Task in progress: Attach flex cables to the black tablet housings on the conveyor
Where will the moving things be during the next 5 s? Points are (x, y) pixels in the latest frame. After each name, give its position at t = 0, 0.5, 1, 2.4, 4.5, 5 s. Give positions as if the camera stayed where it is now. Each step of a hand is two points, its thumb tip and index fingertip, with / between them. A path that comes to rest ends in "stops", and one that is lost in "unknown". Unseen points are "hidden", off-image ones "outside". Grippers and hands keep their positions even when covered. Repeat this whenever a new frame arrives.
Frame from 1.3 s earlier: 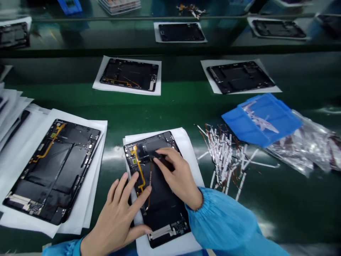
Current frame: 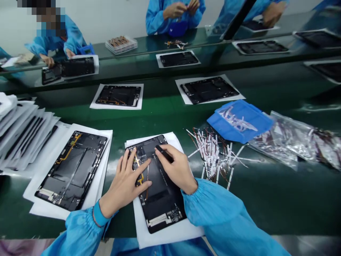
black tweezers: (165, 154) (172, 152) (168, 150) outside (286, 120) (191, 193)
black tablet housing with orange cable on white sheet: (118, 95) (118, 95) (119, 92) (86, 104) stops
tape strip with white backing: hidden hidden hidden (172, 229) hidden (166, 178)
left hand: (148, 180)/(151, 160) (121, 94)/(116, 91) (114, 89)/(109, 85) outside/(182, 250) unknown
right hand: (159, 151)/(157, 150) (175, 152)/(166, 146) (174, 151)/(164, 145) outside (271, 114)/(268, 116) (188, 189)/(178, 182)

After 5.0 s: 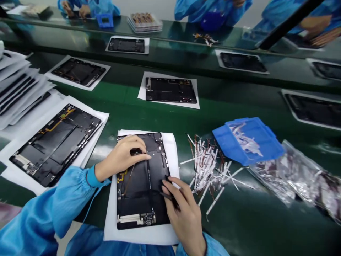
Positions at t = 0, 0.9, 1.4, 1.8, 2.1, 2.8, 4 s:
black tweezers: (170, 198) (172, 194) (164, 227) (179, 214) (191, 204) (221, 178) (202, 160)
black tablet housing on white sheet: (143, 181) (143, 181) (143, 181) (143, 181) (144, 181) (147, 188) (58, 46)
thin copper flex cable: (129, 178) (129, 178) (129, 178) (129, 178) (129, 178) (129, 184) (42, 38)
tape strip with white backing: (149, 176) (149, 175) (150, 176) (147, 162) (147, 168) (151, 192) hidden
left hand: (151, 156)/(146, 155) (149, 155)/(145, 155) (148, 153)/(147, 147) (138, 138)/(142, 136) (134, 134)/(136, 131) (134, 133)/(130, 136) outside
right hand: (168, 193)/(161, 184) (169, 187)/(164, 182) (166, 207)/(155, 195) (153, 185)/(143, 172) (155, 169)/(143, 158) (202, 165)/(191, 160) (193, 151)/(184, 152)

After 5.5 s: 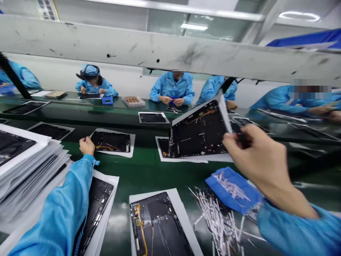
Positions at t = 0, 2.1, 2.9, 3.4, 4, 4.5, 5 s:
black tweezers: (242, 140) (240, 230) (242, 243) outside outside outside outside
black tablet housing on white sheet: (111, 141) (93, 162) stops
black tablet housing on white sheet: (200, 132) (287, 157) stops
thin copper flex cable: (108, 144) hidden hidden hidden (94, 165) (94, 165) hidden
thin copper flex cable: hidden hidden hidden hidden outside (163, 250) outside
right hand: (226, 137)/(237, 142) (226, 227)/(225, 225) (227, 242)/(228, 247) outside outside outside outside

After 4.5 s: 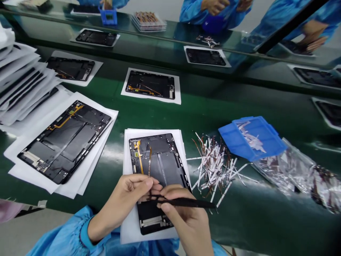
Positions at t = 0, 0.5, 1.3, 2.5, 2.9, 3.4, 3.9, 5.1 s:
black tweezers: (186, 203) (197, 215) (194, 202) (171, 198) stops
thin copper flex cable: (149, 165) (152, 171) (156, 176) (154, 177) (150, 176) stops
left hand: (153, 179)/(158, 184) (157, 182)/(163, 188) (161, 192)/(162, 188) (131, 200)/(135, 202) (132, 196)/(135, 198) stops
right hand: (162, 200)/(165, 197) (172, 209)/(177, 208) (179, 201)/(184, 202) (154, 196)/(159, 194) (153, 195)/(156, 194) stops

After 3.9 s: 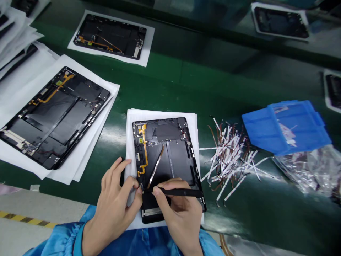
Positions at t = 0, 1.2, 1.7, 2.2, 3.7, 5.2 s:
black tweezers: (177, 192) (177, 192) (172, 239) (152, 198) hidden (182, 162)
thin copper flex cable: (156, 167) (156, 165) (117, 217) hidden hidden (155, 173)
left hand: (134, 187)/(137, 188) (135, 185)/(136, 185) (132, 191)/(141, 172) (120, 222)/(132, 210) (134, 210)/(153, 212) (131, 213)/(146, 193)
right hand: (157, 188)/(162, 187) (157, 187)/(162, 188) (152, 217)/(151, 225) (139, 191)/(145, 187) unknown

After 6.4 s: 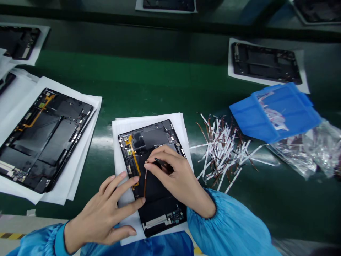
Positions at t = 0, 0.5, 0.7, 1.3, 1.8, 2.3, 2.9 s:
black tweezers: (163, 166) (159, 161) (157, 159) (154, 159) (168, 151) (165, 153) (162, 151)
thin copper flex cable: (145, 181) (145, 177) (145, 176) (146, 176) (146, 172) (146, 171) (140, 170)
left hand: (134, 229)/(143, 199) (133, 216)/(146, 197) (135, 216)/(145, 197) (137, 213)/(145, 197) (142, 218)/(147, 182) (144, 186)/(148, 159) (140, 188)/(140, 161)
right hand: (147, 162)/(146, 164) (147, 158)/(145, 158) (147, 157)/(147, 156) (148, 156)/(146, 156) (158, 149)/(162, 129) (158, 150)/(154, 142) (158, 150)/(154, 143)

